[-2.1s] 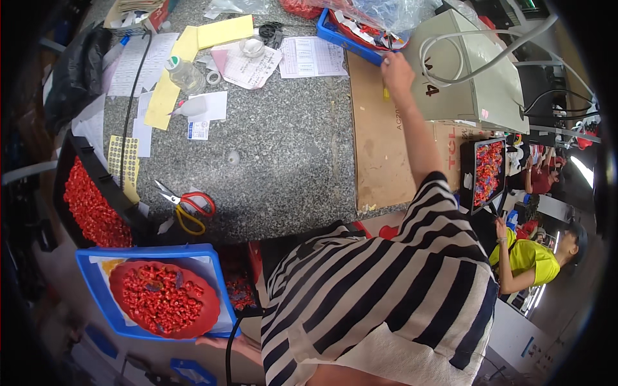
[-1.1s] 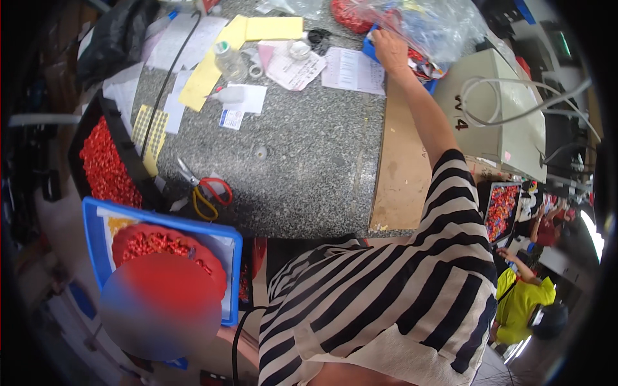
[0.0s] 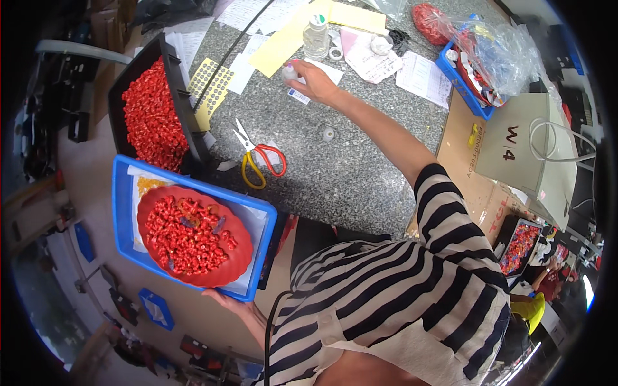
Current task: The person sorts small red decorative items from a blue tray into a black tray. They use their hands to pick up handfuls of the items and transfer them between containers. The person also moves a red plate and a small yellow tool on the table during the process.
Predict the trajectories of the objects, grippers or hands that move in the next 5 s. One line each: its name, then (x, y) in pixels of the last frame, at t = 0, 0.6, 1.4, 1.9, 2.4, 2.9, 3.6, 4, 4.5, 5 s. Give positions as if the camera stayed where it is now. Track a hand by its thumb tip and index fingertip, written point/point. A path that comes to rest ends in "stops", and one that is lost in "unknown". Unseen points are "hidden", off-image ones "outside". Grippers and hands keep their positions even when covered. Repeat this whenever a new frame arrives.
blue tray with white paper liner: (193, 228) (211, 198) (279, 188) (274, 195) (285, 155) (286, 161) (180, 64) (222, 107) (276, 175) (312, 194)
red scalloped plate: (194, 236) (215, 208) (270, 206) (268, 213) (287, 166) (288, 174) (171, 66) (218, 118) (275, 189) (310, 210)
small glue bottle with red tip: (290, 71) (116, 139) stops
left hand: (203, 293)/(202, 272) (205, 276)/(209, 253) (187, 224)/(216, 202) (159, 240)/(197, 204) (205, 218)/(233, 189) (213, 220)/(239, 197) (109, 148)/(135, 115) (145, 174)/(156, 145) (253, 234)/(267, 222) (286, 271)/(296, 272)
right hand: (289, 85)/(285, 68) (340, 92)/(340, 86) (305, 305)/(334, 272) (337, 326)/(367, 283) (300, 263)/(301, 236) (295, 265)/(298, 243) (203, 173)/(204, 155) (238, 231)/(242, 205) (270, 284)/(274, 262) (293, 301)/(295, 284)

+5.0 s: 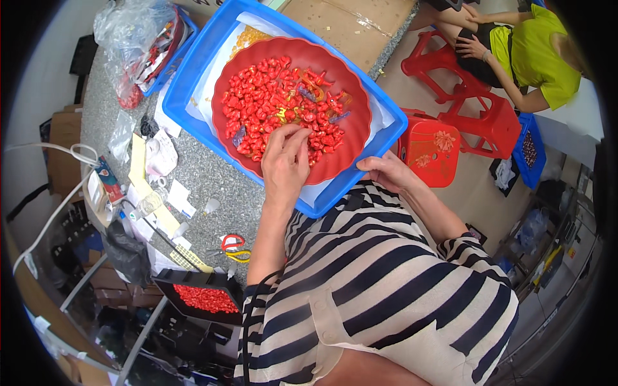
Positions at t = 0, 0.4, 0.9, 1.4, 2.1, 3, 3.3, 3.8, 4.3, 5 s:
blue tray with white paper liner: (284, 106) (285, 104) (287, 102) (304, 106) (314, 67) (312, 58) stops
red scalloped plate: (291, 111) (294, 107) (296, 104) (311, 102) (326, 65) (332, 50) stops
bunch of red toy figures with blue wings: hidden hidden hidden hidden (265, 75) (293, 94) (288, 134) (283, 142) (296, 131) (243, 69)
left hand: (305, 139)/(305, 130) (265, 119)/(249, 109) (283, 123)/(267, 107) (318, 95)/(311, 73) (264, 87)/(256, 78) (259, 95)/(287, 83) (269, 124)/(286, 118) (260, 131)/(279, 127) (270, 119)/(291, 115) (223, 67)/(237, 57)
right hand: (362, 163)/(352, 155) (372, 157)/(360, 145) (380, 149)/(368, 137) (383, 122)/(373, 115) (388, 41)/(393, 46) (347, 77)/(330, 66) (322, 111)/(320, 101) (325, 88)/(332, 85) (365, 48)/(352, 47) (308, 50)/(300, 51)

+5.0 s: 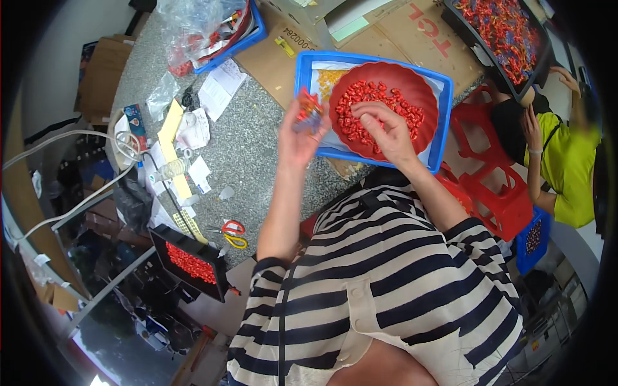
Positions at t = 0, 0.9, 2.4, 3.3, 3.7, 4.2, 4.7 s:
bunch of red toy figures with blue wings: (308, 110) (341, 94) (422, 97) (401, 87) (408, 67) hidden hidden
left hand: (293, 103)/(306, 93) (317, 73)/(349, 66) (405, 67)/(428, 74) (377, 58)/(419, 65) (356, 37)/(402, 42) (357, 126)/(362, 103) (349, 92)/(343, 81)
right hand: (363, 120)/(357, 116) (413, 110)/(400, 108) (458, 97)/(445, 89) (458, 100)/(431, 80) (461, 89)/(430, 67) (374, 132)/(384, 104) (400, 118)/(404, 96)

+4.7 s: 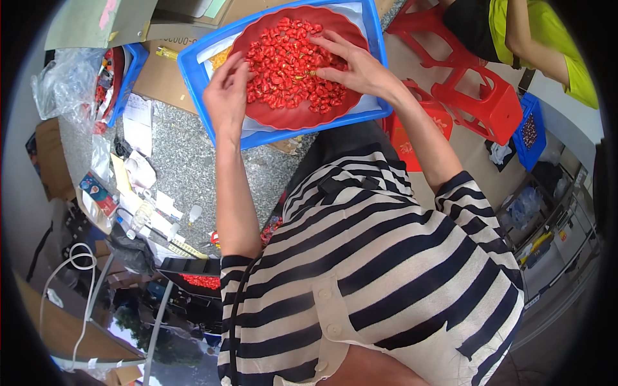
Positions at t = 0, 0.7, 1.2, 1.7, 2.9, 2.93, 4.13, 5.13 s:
blue tray with white paper liner: (285, 69) (285, 69) (285, 69) (285, 69) (285, 69) (285, 69) (190, 160) (94, 137)
red scalloped plate: (297, 68) (307, 62) outside outside (331, 65) (332, 64) (185, 157) (87, 139)
left hand: (249, 69)/(240, 58) (243, 95)/(249, 86) (220, 2)/(215, 3) outside (252, 134)/(226, 128) (236, 137)/(212, 137) (173, 224)/(172, 214) (263, 221)/(262, 213)
right hand: (322, 69)/(317, 41) (379, 35)/(384, 27) outside unknown

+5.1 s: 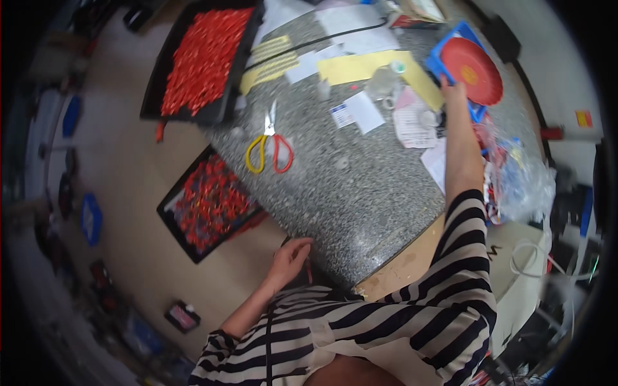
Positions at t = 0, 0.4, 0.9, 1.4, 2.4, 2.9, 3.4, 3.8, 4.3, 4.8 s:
blue tray with white paper liner: (460, 69) (448, 73) stops
black tray of red pieces: (203, 60) (203, 60) (203, 60) (203, 60) (203, 60) (203, 60) (203, 60) (203, 60) (194, 61) (176, 64)
red and yellow scissors: (269, 145) (269, 145) (269, 146) (338, 199) (444, 170) stops
small white glue bottle: (343, 162) (343, 162) (343, 162) (343, 162) (346, 166) (404, 263) (429, 253) (432, 262) stops
small white glue bottle: (238, 134) (238, 134) (238, 134) (238, 134) (235, 133) (360, 228) (413, 261) stops
left hand: (307, 248)/(309, 242) (292, 257)/(291, 250) (243, 175)/(245, 169) (252, 221)/(257, 217) (245, 133)/(233, 128) (358, 232)/(363, 215) (405, 264)/(417, 252) (368, 243)/(371, 224) (181, 105)/(193, 115) (189, 100)/(193, 98)
right hand: (455, 72)/(451, 69) (449, 80)/(448, 77) (259, 157)/(279, 140) (330, 202)/(362, 184) (339, 169)/(350, 160) (397, 259)/(404, 256) (423, 259)/(434, 252) (426, 270)/(431, 262) (300, 208)/(302, 194) (273, 165)/(275, 156)

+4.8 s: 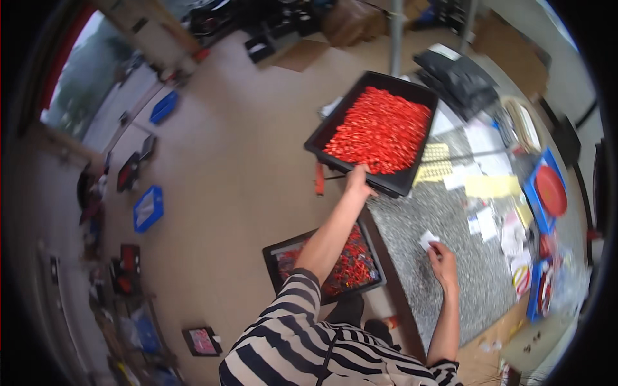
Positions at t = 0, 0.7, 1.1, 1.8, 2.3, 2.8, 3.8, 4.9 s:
black tray of red pieces: (375, 131) (352, 228) (366, 281) (355, 289) (351, 300) (345, 310) (357, 299) (369, 351)
left hand: (367, 167)/(366, 165) (268, 268)/(278, 254) (261, 243)/(270, 238) (297, 208)/(312, 205) (298, 210)/(308, 218) (298, 188)/(303, 208) (326, 163)/(341, 181) (335, 203)/(352, 220)
right hand: (431, 251)/(432, 244) (478, 212)/(454, 207) (423, 328)/(439, 305) (396, 379)/(422, 364) outside/(446, 384) outside unknown

